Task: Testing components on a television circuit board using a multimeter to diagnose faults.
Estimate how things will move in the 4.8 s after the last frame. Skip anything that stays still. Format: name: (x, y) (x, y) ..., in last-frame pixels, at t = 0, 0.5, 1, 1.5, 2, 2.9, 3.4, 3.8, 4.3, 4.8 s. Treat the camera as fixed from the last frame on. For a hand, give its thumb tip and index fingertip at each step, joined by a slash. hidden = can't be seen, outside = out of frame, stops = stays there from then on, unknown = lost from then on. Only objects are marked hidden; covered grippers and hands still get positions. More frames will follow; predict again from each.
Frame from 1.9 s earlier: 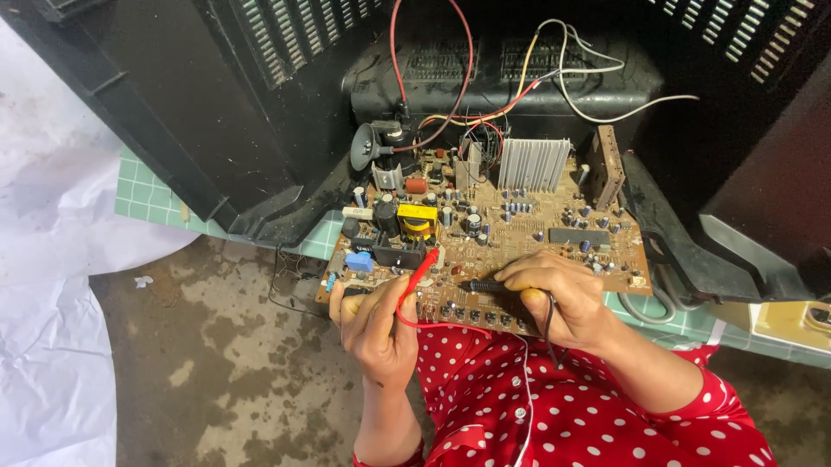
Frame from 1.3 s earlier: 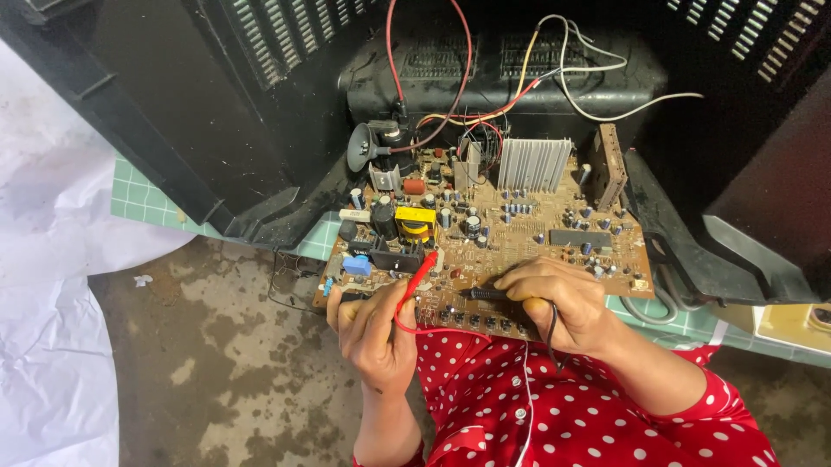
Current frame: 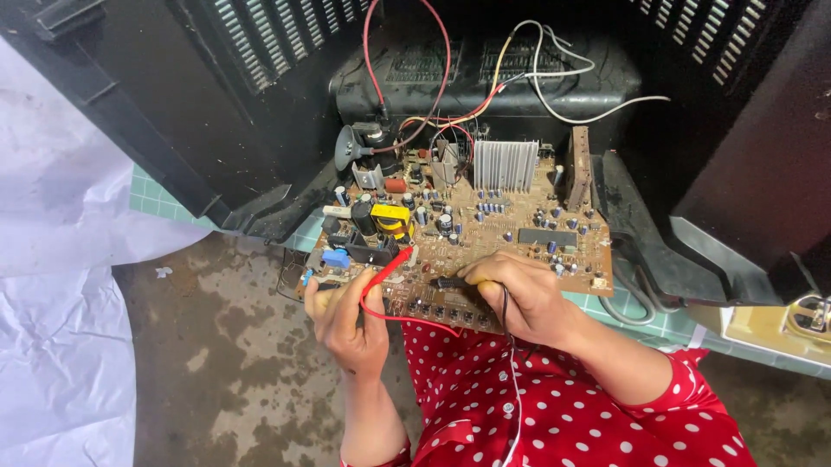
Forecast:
red multimeter probe: (392, 265) (387, 266) (386, 266) (386, 266) (387, 266) (363, 285) (336, 288) stops
black multimeter probe: (456, 283) (451, 284) (430, 295) (426, 294) (452, 252) stops
left hand: (375, 283)/(373, 270) (376, 281)/(371, 268) (376, 282)/(372, 268) (377, 284)/(373, 270) (378, 283)/(372, 271) (335, 309)/(334, 301) (312, 311)/(302, 295) (325, 302)/(314, 291) (327, 298)/(323, 287) (325, 300)/(319, 285)
right hand: (487, 283)/(470, 281) (480, 283)/(465, 278) (461, 299)/(443, 290) (457, 302)/(443, 296) (474, 259)/(463, 252) stops

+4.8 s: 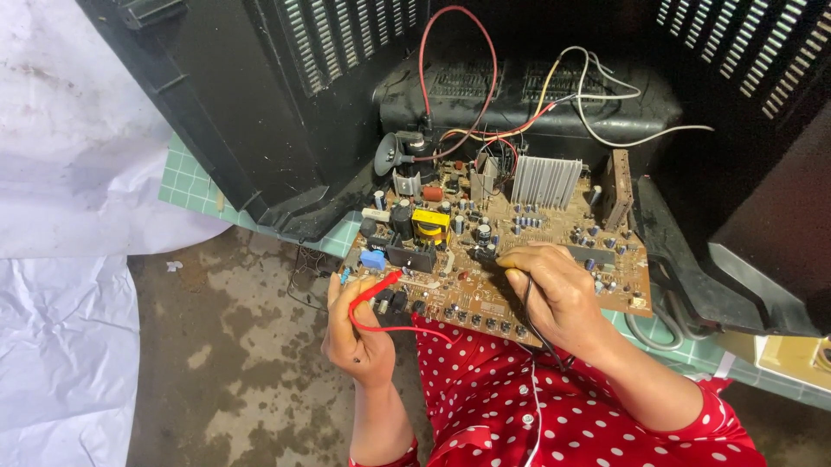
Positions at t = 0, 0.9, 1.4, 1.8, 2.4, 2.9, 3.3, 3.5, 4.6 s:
red multimeter probe: (379, 287) (399, 291) (407, 293) (430, 296) (436, 292) (437, 291) (436, 291) (435, 296) (433, 305)
black multimeter probe: (491, 258) (490, 259) (493, 260) (498, 262) (500, 267) (499, 268) (499, 269) (500, 270) (519, 280)
left hand: (363, 298)/(359, 284) (384, 298)/(380, 287) (396, 299)/(386, 291) (417, 305)/(407, 298) (424, 302)/(414, 293) (425, 301)/(415, 292) (426, 302)/(415, 294) (424, 309)/(415, 302) (409, 315)/(405, 303)
right hand: (509, 275)/(505, 263) (506, 277)/(505, 264) (506, 278)/(506, 264) (512, 275)/(510, 265) (515, 275)/(512, 266) (514, 277)/(511, 268) (512, 278)/(510, 271) (512, 278)/(511, 268) (545, 273)/(535, 270)

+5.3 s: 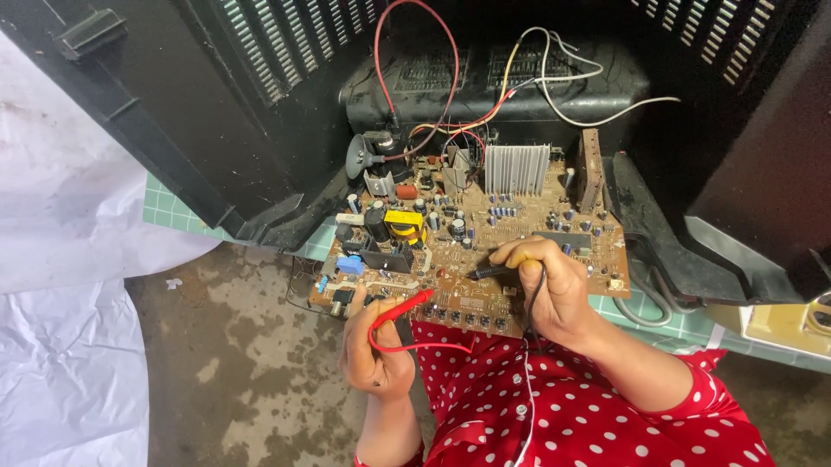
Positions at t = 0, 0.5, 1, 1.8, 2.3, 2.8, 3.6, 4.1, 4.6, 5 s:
red multimeter probe: (406, 305) (407, 306) (406, 307) (406, 307) (446, 310) (451, 308) (448, 307) (447, 307) (449, 306) (453, 302)
black multimeter probe: (492, 272) (492, 272) (504, 269) (505, 276) stops
left hand: (385, 318)/(378, 306) (385, 318)/(378, 307) (384, 319)/(380, 308) (385, 320)/(380, 309) (426, 321)/(417, 314) (431, 318)/(425, 309) (427, 317)/(420, 310) (428, 318)/(422, 310) stops

